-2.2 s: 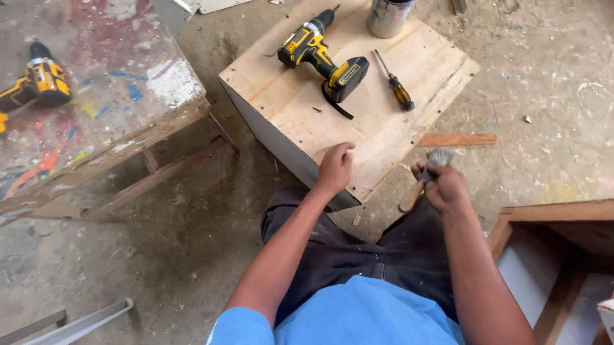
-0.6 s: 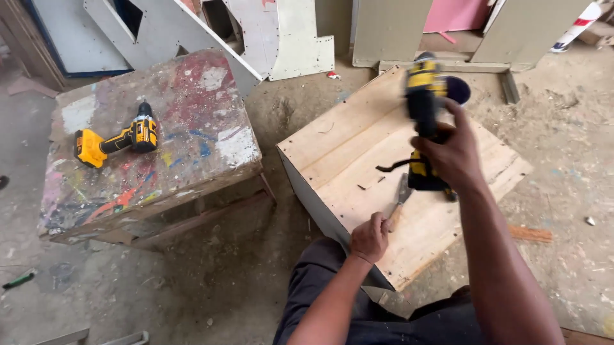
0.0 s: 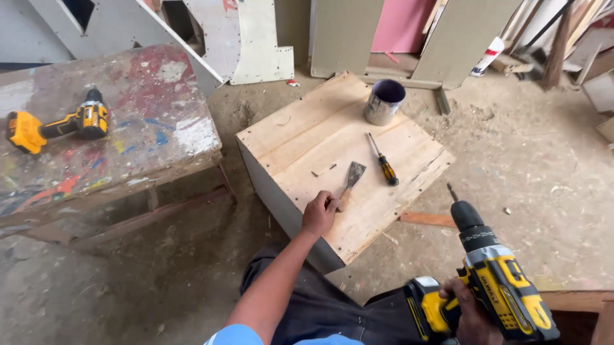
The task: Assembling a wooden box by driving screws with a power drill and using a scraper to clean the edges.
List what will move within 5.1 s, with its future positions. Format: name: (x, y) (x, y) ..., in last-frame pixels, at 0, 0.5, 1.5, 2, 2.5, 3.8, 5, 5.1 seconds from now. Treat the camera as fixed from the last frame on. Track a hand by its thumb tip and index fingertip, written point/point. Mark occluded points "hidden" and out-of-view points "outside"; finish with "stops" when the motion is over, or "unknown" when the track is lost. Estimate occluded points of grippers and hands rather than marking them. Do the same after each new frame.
yellow and black cordless drill with black battery: (485, 287) (455, 307) (430, 330) (397, 338) (398, 328) (386, 240) (387, 236) (388, 234)
left hand: (337, 200)/(333, 204) (347, 216)/(352, 213) (362, 241)/(368, 246) (356, 261)/(360, 259) (353, 259)/(354, 258) (379, 218)/(388, 228) (379, 212)/(377, 230) (379, 211)/(378, 229)
right hand: (456, 278)/(447, 295) (456, 325)/(431, 316) (416, 343)/(437, 310) outside/(402, 315) (402, 342)/(401, 310) (388, 264)/(396, 257) (395, 261)/(392, 256) (395, 261)/(392, 256)

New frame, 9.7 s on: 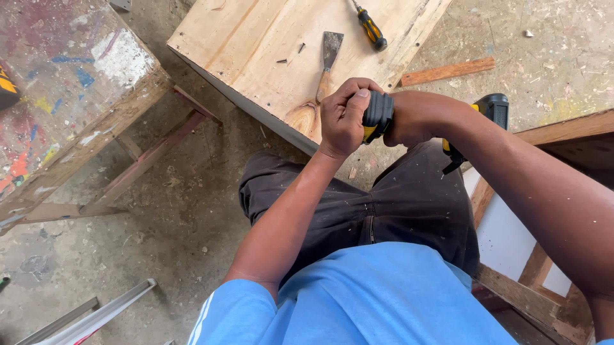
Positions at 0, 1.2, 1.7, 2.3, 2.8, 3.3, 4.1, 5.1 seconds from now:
yellow and black cordless drill with black battery: (380, 114) (381, 119) (383, 123) (399, 111) (471, 102) (455, 112) (419, 143) (409, 135)
left hand: (364, 89)/(366, 113) (365, 93)/(370, 114) (367, 97)/(374, 116) (368, 84)/(389, 81) (345, 146)/(369, 171) (371, 156)/(367, 156) (377, 103)/(389, 105) (404, 136)/(415, 121)
right hand: (390, 144)/(391, 132) (389, 148)/(393, 135) (392, 150)/(397, 138) (408, 144)/(402, 129) (442, 118)/(444, 111) (427, 128)/(432, 125) (399, 164)/(409, 141) (394, 164)/(398, 136)

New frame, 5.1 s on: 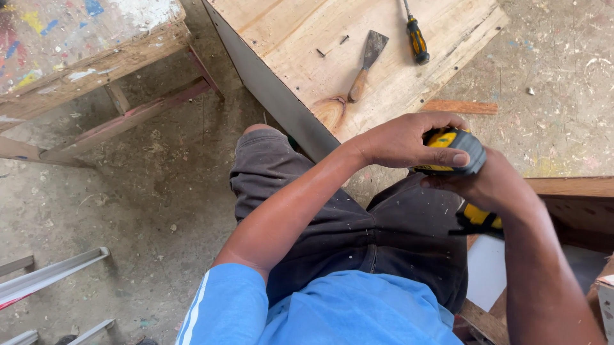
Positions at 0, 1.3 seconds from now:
yellow and black cordless drill with black battery: (455, 158) (430, 133)
left hand: (466, 158)/(468, 145) (433, 121)/(433, 115)
right hand: (425, 184)/(432, 156) (432, 164)/(434, 160)

